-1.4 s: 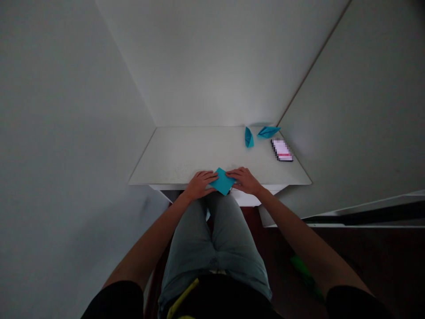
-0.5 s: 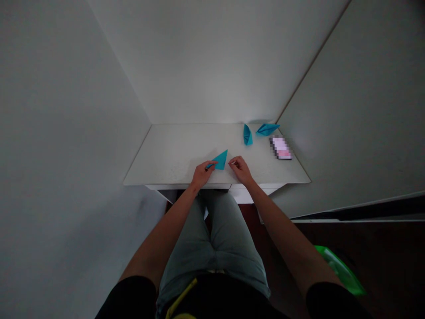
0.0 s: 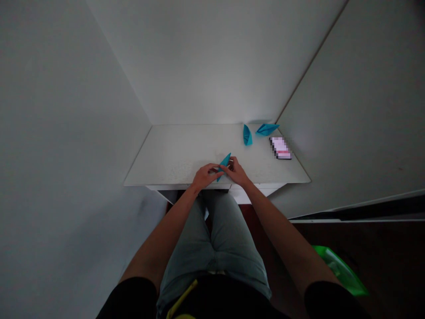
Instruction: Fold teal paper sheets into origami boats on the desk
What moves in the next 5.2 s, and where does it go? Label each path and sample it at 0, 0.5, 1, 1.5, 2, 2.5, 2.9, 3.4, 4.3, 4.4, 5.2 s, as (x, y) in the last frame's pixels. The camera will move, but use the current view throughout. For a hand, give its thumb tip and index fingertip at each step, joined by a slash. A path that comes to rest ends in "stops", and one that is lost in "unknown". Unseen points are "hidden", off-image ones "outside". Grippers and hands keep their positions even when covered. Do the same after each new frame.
teal origami paper boat: (224, 164) (223, 165) (220, 165) (219, 167) (219, 167) (220, 163) (218, 160) (218, 162) (218, 176) (218, 176) (265, 144)
left hand: (222, 173)/(221, 166) (220, 174)/(220, 163) (215, 168)/(217, 160) (212, 166)/(217, 161) (217, 168)/(215, 160) (211, 160)/(211, 163) (206, 158)/(203, 160) (203, 156)/(204, 164) (206, 157)/(205, 167) (206, 157)/(205, 167) (207, 158)/(206, 159)
right hand: (220, 166)/(225, 160) (219, 170)/(221, 161) (220, 169)/(221, 158) (226, 167)/(222, 161) (223, 167)/(223, 162) (229, 160)/(231, 162) (232, 157)/(236, 159) (229, 161)/(234, 159) (230, 188)/(228, 181) (229, 189)/(228, 182) (268, 155)/(270, 152)

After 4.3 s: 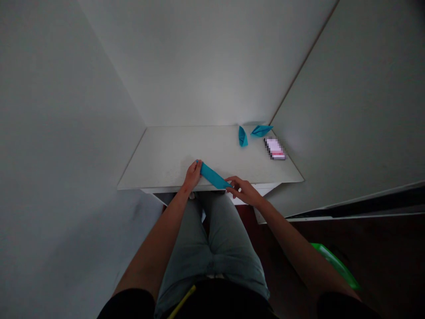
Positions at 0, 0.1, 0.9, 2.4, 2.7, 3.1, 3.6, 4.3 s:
teal origami paper boat: (214, 177) (214, 177) (260, 145) (254, 147) stops
teal origami paper boat: (242, 136) (242, 136) (242, 136) (205, 160) (205, 159) (210, 159) (212, 161) (209, 165)
left hand: (203, 158)/(201, 168) (203, 159)/(201, 168) (203, 159)/(202, 160) (204, 157)/(193, 148) (201, 159)/(193, 147) (205, 162)/(204, 153) (208, 162)/(206, 155) (205, 157)/(202, 155)
right hand: (227, 189)/(224, 182) (226, 190)/(224, 183) (263, 155)/(265, 153) (216, 168)/(214, 165) (216, 168)/(215, 168) (219, 162)/(217, 169) (218, 165)/(219, 172) (216, 172)/(213, 168)

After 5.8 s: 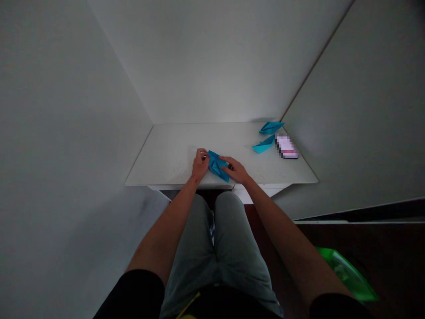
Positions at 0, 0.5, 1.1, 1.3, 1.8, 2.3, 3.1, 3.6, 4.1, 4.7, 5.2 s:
teal origami paper boat: (218, 166) (218, 169) (218, 166) (215, 166) (219, 155) (217, 154) (217, 151) (221, 154) (220, 154) (217, 158) (220, 159)
left hand: (208, 156)/(208, 153) (214, 159)/(209, 156) (209, 155)/(209, 156) (205, 154)/(206, 156) (207, 151)/(206, 155) (201, 151)/(203, 154) (197, 150)/(199, 156) (205, 153)/(205, 159) (205, 153)/(205, 158) (203, 156)/(200, 151) (208, 161)/(212, 153)
right hand: (222, 168)/(218, 158) (221, 170)/(217, 161) (220, 168)/(218, 161) (219, 170)/(217, 168) (219, 169)/(222, 152) (225, 162)/(229, 153) (226, 163)/(230, 150) (226, 163)/(233, 150) (229, 160)/(230, 153) (231, 165)/(227, 155) (232, 162)/(229, 153)

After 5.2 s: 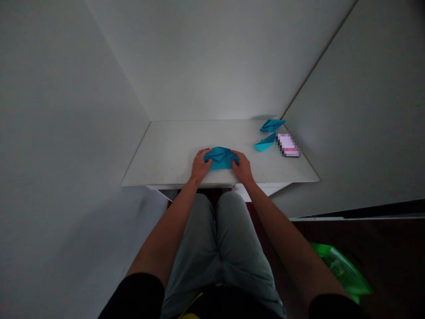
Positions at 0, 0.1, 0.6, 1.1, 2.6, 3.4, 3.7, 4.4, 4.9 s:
teal origami paper boat: (221, 158) (222, 158) (222, 158) (224, 160) (223, 160) (224, 161) (219, 151) (220, 148) (209, 161)
left hand: (209, 160)/(213, 151) (209, 160)/(212, 150) (208, 159)/(213, 152) (215, 161)/(219, 158) (216, 161)/(215, 153) (212, 155)/(212, 154) (205, 151)/(205, 154) (191, 148)/(192, 154) (217, 166)/(214, 159)
right hand: (233, 161)/(230, 151) (233, 160)/(230, 151) (235, 159)/(233, 151) (234, 159)/(232, 155) (231, 158)/(230, 157) (237, 154)/(242, 150) (229, 157)/(233, 155) (245, 150)/(242, 154) (236, 155)/(239, 152)

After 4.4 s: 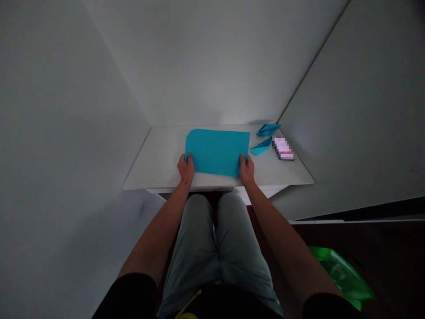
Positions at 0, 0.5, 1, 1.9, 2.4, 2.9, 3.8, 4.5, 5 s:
teal origami paper boat: (262, 147) (262, 147) (262, 147) (262, 147) (263, 146) (239, 147) (217, 162) stops
teal origami paper boat: (217, 152) (206, 165) (179, 164) (160, 161) stops
left hand: (189, 152)/(190, 158) (215, 170)/(212, 162) (179, 170)/(187, 162) (169, 169)/(167, 159) (170, 167)/(165, 158) (213, 160)/(211, 156) (209, 156)/(210, 161) (202, 159)/(202, 159) (207, 156)/(204, 154)
right hand: (242, 154)/(239, 158) (233, 159)/(236, 156) (232, 159)/(234, 156) (244, 156)/(249, 149) (260, 150)/(261, 152) (239, 159)/(237, 153) (221, 166)/(223, 159) (224, 166)/(220, 162) (224, 169)/(217, 162)

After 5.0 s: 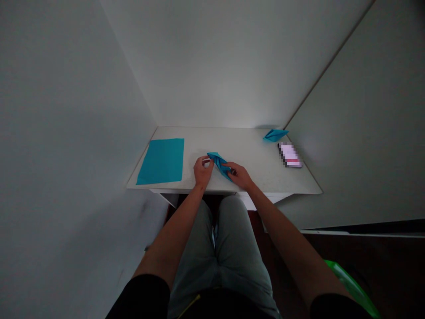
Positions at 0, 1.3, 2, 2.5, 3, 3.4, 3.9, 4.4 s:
teal origami paper boat: (220, 164) (217, 164) (220, 159) (218, 160) (218, 165) (222, 165) (219, 166) (229, 163)
left hand: (212, 158)/(209, 157) (210, 156)/(210, 157) (206, 160)/(207, 163) (198, 158)/(201, 162) (209, 157)/(207, 155) (215, 160)/(217, 152) (211, 158)/(215, 157) (206, 156)/(208, 159)
right hand: (228, 173)/(221, 165) (226, 174)/(218, 165) (225, 167)/(227, 157) (230, 165)/(229, 159) (230, 165)/(227, 159) (223, 165)/(225, 159) (222, 157)/(223, 159) (256, 144)/(257, 150)

